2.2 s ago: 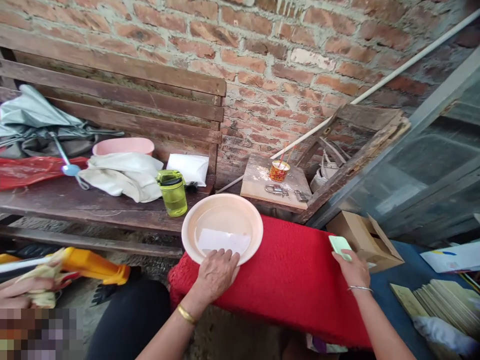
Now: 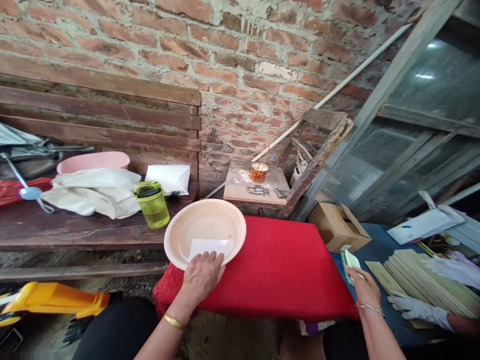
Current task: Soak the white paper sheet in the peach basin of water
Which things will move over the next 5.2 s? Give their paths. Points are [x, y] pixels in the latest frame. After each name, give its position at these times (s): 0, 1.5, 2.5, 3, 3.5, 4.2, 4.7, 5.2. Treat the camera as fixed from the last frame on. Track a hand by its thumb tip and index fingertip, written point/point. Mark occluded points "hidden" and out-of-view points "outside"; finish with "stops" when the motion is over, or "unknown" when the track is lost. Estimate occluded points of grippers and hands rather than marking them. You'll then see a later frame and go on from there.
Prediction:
light green scrub brush: hidden [345, 267] [340, 280] [301, 283] [251, 286] [274, 283] [229, 283] [235, 298]
left hand: [219, 264]/[220, 262] [214, 260]/[211, 262] [219, 260]/[213, 260] [227, 264]/[220, 256] [178, 241]/[160, 229] [183, 242]/[173, 226] [180, 245]/[171, 229] [177, 245]/[170, 230]

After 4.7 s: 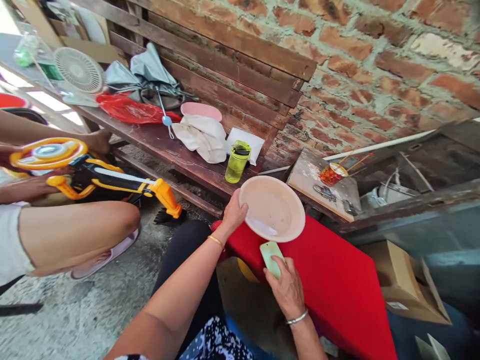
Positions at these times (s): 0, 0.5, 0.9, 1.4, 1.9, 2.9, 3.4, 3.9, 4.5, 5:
light green scrub brush: [272, 258] [274, 273] [388, 358] [271, 266] outside outside [286, 279] [372, 348] [295, 280] hidden
right hand: [269, 269]/[271, 259] [272, 286]/[274, 274] outside/[387, 359] [267, 280]/[270, 268] outside outside [287, 294]/[287, 284] [362, 348]/[366, 345] [292, 290]/[294, 282] unknown

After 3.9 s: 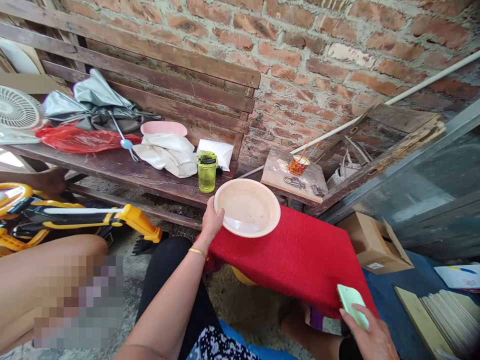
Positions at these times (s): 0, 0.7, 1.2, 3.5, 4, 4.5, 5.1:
light green scrub brush: [353, 305] [282, 267] hidden hidden hidden [328, 264] [287, 213]
right hand: [345, 308]/[349, 305] [279, 278]/[281, 270] unknown

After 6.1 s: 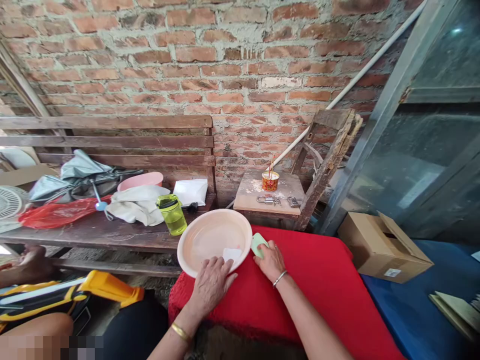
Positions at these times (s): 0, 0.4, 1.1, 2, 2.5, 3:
light green scrub brush: [259, 245] [349, 260] [363, 266] [335, 267] [277, 256] [369, 273]
right hand: [259, 257]/[260, 250] [343, 266]/[346, 262] [352, 269]/[357, 265] [330, 277]/[331, 270] [276, 268]/[276, 260] [358, 277]/[365, 276]

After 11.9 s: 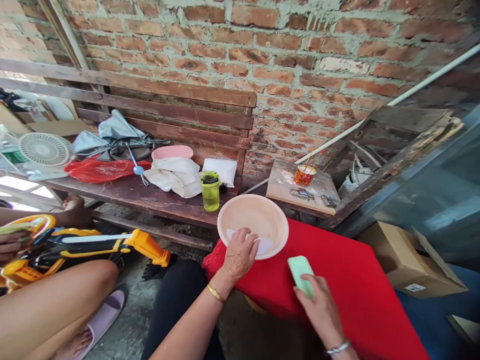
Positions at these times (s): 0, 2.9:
light green scrub brush: [302, 275] [325, 270]
left hand: [254, 240]/[256, 236] [258, 244]/[252, 247]
right hand: [302, 287]/[302, 280] [320, 279]/[320, 272]

